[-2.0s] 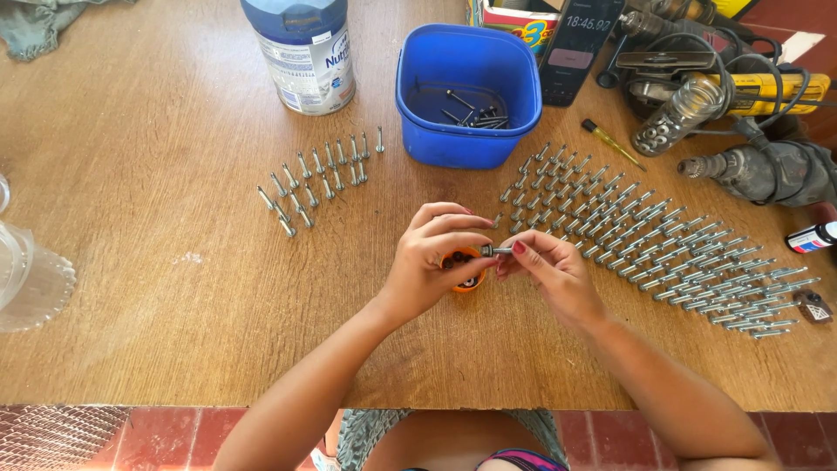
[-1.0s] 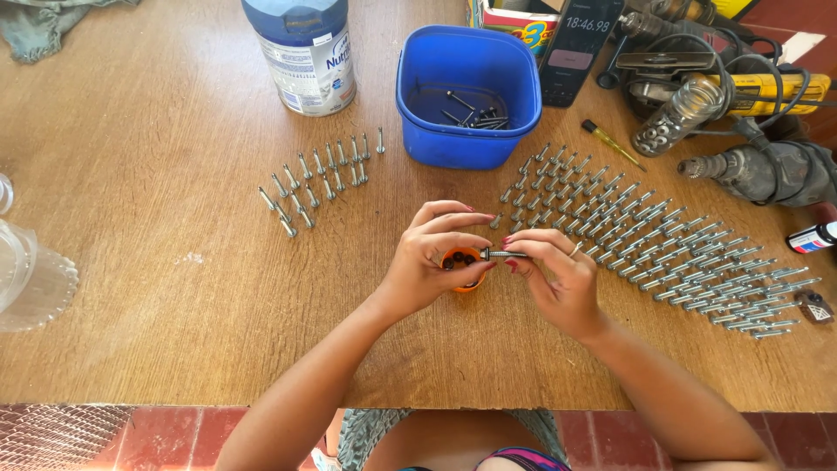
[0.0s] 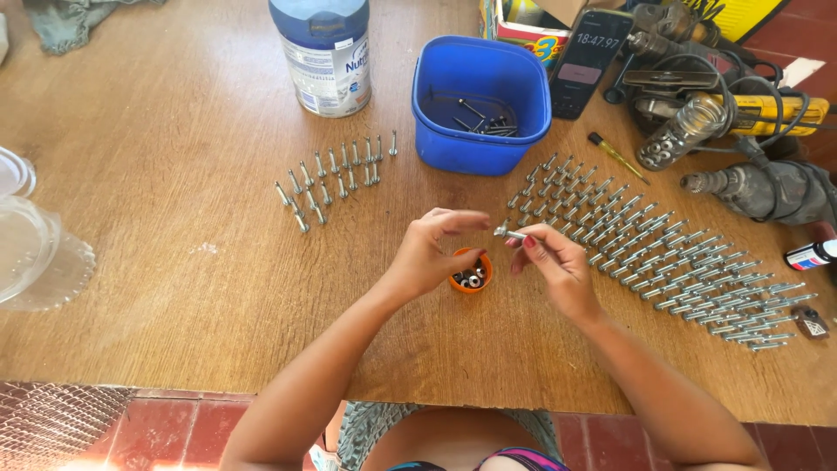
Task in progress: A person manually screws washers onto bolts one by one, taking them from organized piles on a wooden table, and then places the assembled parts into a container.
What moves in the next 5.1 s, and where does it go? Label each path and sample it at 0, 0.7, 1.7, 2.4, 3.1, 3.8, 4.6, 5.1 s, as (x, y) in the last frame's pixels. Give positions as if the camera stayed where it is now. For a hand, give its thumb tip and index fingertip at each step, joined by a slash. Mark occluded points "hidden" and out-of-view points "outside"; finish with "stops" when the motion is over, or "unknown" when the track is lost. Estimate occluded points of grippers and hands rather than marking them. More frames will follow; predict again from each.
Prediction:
silver bolt with fitted washer: (511, 234) (497, 96) hidden hidden hidden hidden hidden hidden
silver bolt: (316, 211) (316, 211) (328, 209) (415, 186) (435, 270) (407, 317) (514, 235) (516, 240)
black and metal washer: hidden hidden hidden hidden (504, 147) (527, 136) (489, 229) (489, 229)
left hand: (482, 252)/(489, 219) (478, 265)/(470, 264) (479, 256)/(486, 259) (489, 268)/(491, 262) (510, 151)/(500, 141) (531, 134)/(520, 128) (485, 224)/(483, 216) (482, 231)/(484, 221)
right hand: (529, 238)/(509, 242) (501, 93)/(497, 92) (328, 207)/(322, 195) (410, 196)/(407, 184) (443, 279)/(439, 266) (425, 325)/(428, 327) (524, 240)/(531, 235) (526, 247)/(531, 244)

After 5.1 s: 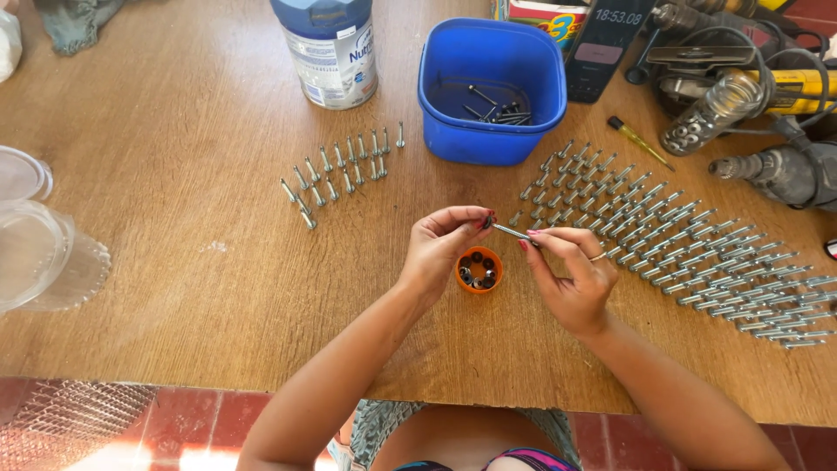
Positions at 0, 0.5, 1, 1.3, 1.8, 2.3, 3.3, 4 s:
silver bolt: (514, 233) (519, 230) (513, 229) (513, 237) (507, 235) (500, 241) (497, 246) (496, 247)
black and metal washer: (489, 221) (499, 228) (498, 229) (501, 236) (501, 234) (507, 241) (509, 247) (512, 252)
left hand: (482, 223)/(484, 212) (502, 241)/(499, 219) (500, 240)/(497, 222) (506, 246)/(505, 227) (503, 243)/(502, 225) (508, 251)/(507, 232) (509, 256)/(508, 238) (511, 261)/(510, 230)
right hand: (525, 240)/(530, 236) (537, 231)/(541, 229) (528, 236)/(528, 217) (534, 232)/(521, 236) (520, 247)/(526, 219) (528, 237)/(516, 245) (525, 244)/(518, 237) (524, 243)/(510, 258)

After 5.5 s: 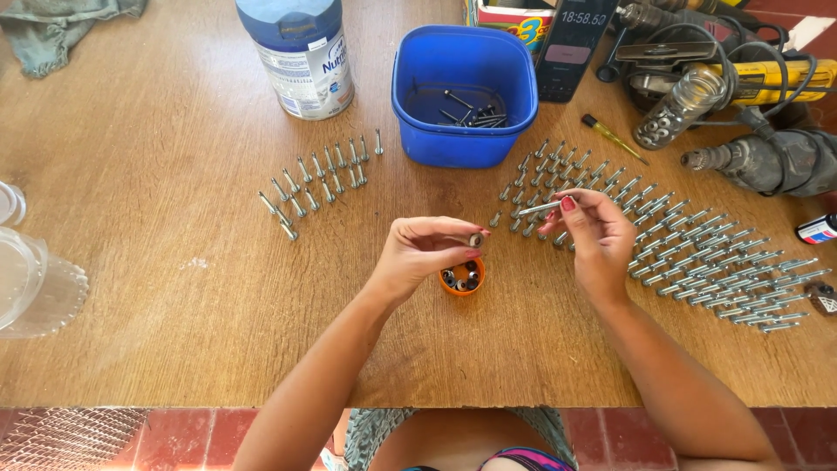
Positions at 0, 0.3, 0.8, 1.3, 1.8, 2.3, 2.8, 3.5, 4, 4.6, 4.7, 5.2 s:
silver bolt: (539, 208) (524, 223) (514, 230) (518, 232) (503, 251) (511, 248) (509, 225) (501, 235) (505, 230) (504, 228) (501, 229) (491, 234)
black and metal washer: (475, 241) (472, 248) (369, 239) (275, 231) (188, 224) stops
black and metal washer: hidden hidden hidden hidden hidden hidden (470, 216) (482, 218) (481, 219) (485, 227) (482, 227) (481, 235)
left hand: (479, 257)/(480, 231) (473, 262)/(475, 234) (227, 185)/(224, 172) (207, 202)/(194, 187) (448, 285)/(450, 282) (464, 262)/(470, 255) (475, 226)/(468, 207) (479, 221)/(477, 206) (480, 224)/(483, 211) (489, 239)/(486, 216) (486, 239)/(483, 216) (485, 250)/(483, 227)
right hand: (569, 203)/(560, 197) (547, 215)/(543, 210) (530, 226)/(532, 218) (534, 229)/(532, 220) (515, 248)/(520, 238) (529, 242)/(528, 231) (521, 243)/(528, 228) (512, 250)/(517, 240) (521, 244)/(526, 234) (523, 231)/(520, 216) (519, 233)/(513, 225) (513, 231)/(507, 220)

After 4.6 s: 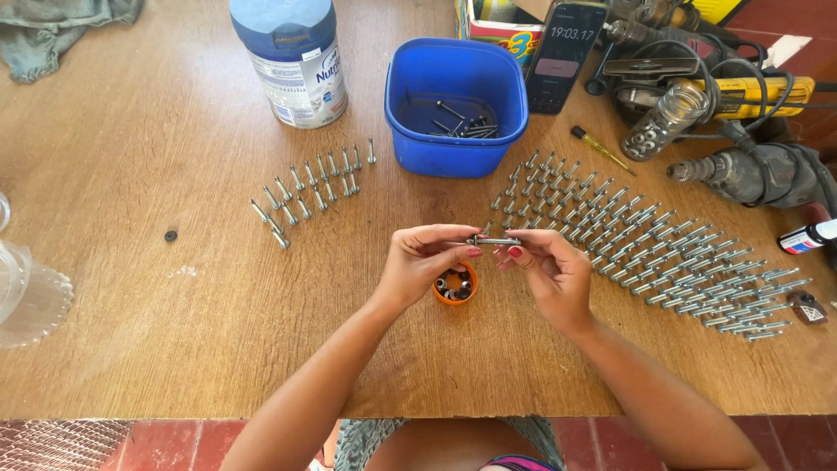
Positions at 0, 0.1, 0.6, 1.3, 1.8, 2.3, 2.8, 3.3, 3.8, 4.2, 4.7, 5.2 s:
silver bolt: (493, 242) (490, 243) (481, 248) (485, 256) (479, 246) (481, 252) (480, 249) (483, 254) (481, 252) (480, 258) (479, 250) (479, 257)
black and metal washer: (475, 241) (472, 240) (470, 249) (470, 252) (465, 246) (469, 250) (466, 248) (471, 254) (469, 252) (472, 258) (467, 250) (472, 255)
left hand: (479, 253)/(475, 230) (476, 252)/(473, 230) (474, 264)/(473, 240) (473, 265)/(473, 243) (467, 257)/(469, 234) (472, 262)/(472, 240) (467, 258)/(467, 237) (473, 263)/(474, 242) (471, 262)/(472, 240) (476, 269)/(477, 247) (470, 259)/(471, 237) (475, 266)/(476, 244)
right hand: (512, 245)/(509, 231) (508, 247)/(503, 239) (502, 245)/(497, 234) (506, 249)/(496, 274) (500, 253)/(499, 237) (505, 249)/(497, 258) (496, 257)/(496, 248) (504, 248)/(492, 267) (495, 258)/(498, 248) (501, 252)/(500, 274) (494, 258)/(496, 244) (502, 253)/(496, 273)

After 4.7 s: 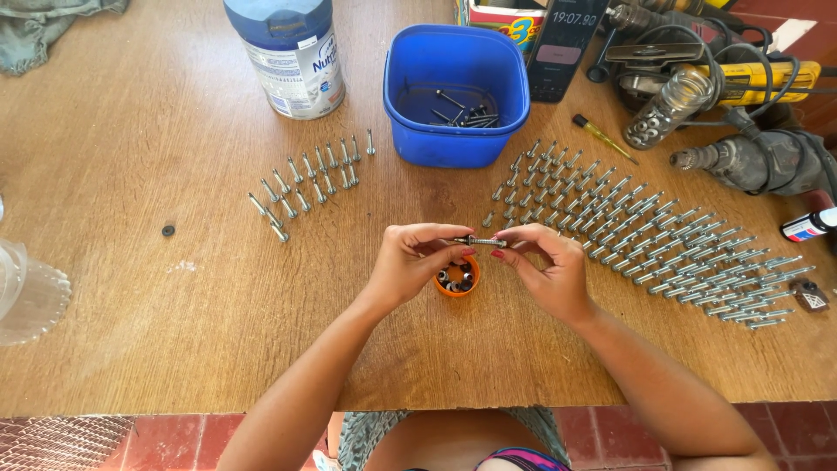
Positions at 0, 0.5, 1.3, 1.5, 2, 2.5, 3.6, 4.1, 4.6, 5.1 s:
right hand: (496, 249)/(497, 234) (503, 243)/(498, 263) (499, 247)/(498, 241) (504, 242)/(503, 267) (497, 247)/(501, 235) (500, 248)/(497, 254) (499, 248)/(498, 244) (493, 252)/(495, 232) (499, 242)/(493, 242) (492, 247)/(494, 229)

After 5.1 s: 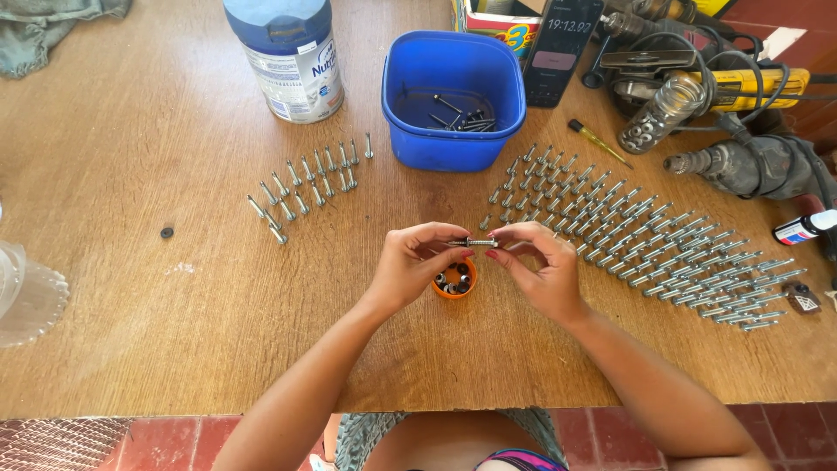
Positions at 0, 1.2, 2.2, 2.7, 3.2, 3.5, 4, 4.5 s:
silver bolt: (473, 243) (474, 246) (474, 257) (476, 251) (479, 262) (477, 254) (474, 260) (483, 264)
black and metal washer: (467, 243) (469, 245) (475, 257) (474, 249) (482, 262) (477, 254) (479, 260) (481, 266)
left hand: (471, 254)/(469, 235) (473, 258)/(469, 239) (478, 269)/(477, 247) (473, 263)/(472, 242) (485, 274)/(485, 254) (479, 267)/(477, 245) (483, 272)/(481, 250) (483, 278)/(486, 257)
right hand: (490, 249)/(492, 231) (486, 255)/(486, 243) (494, 250)/(489, 267) (489, 257)/(492, 244) (503, 251)/(502, 285) (499, 253)/(486, 244) (498, 252)/(491, 263) (508, 246)/(503, 291)

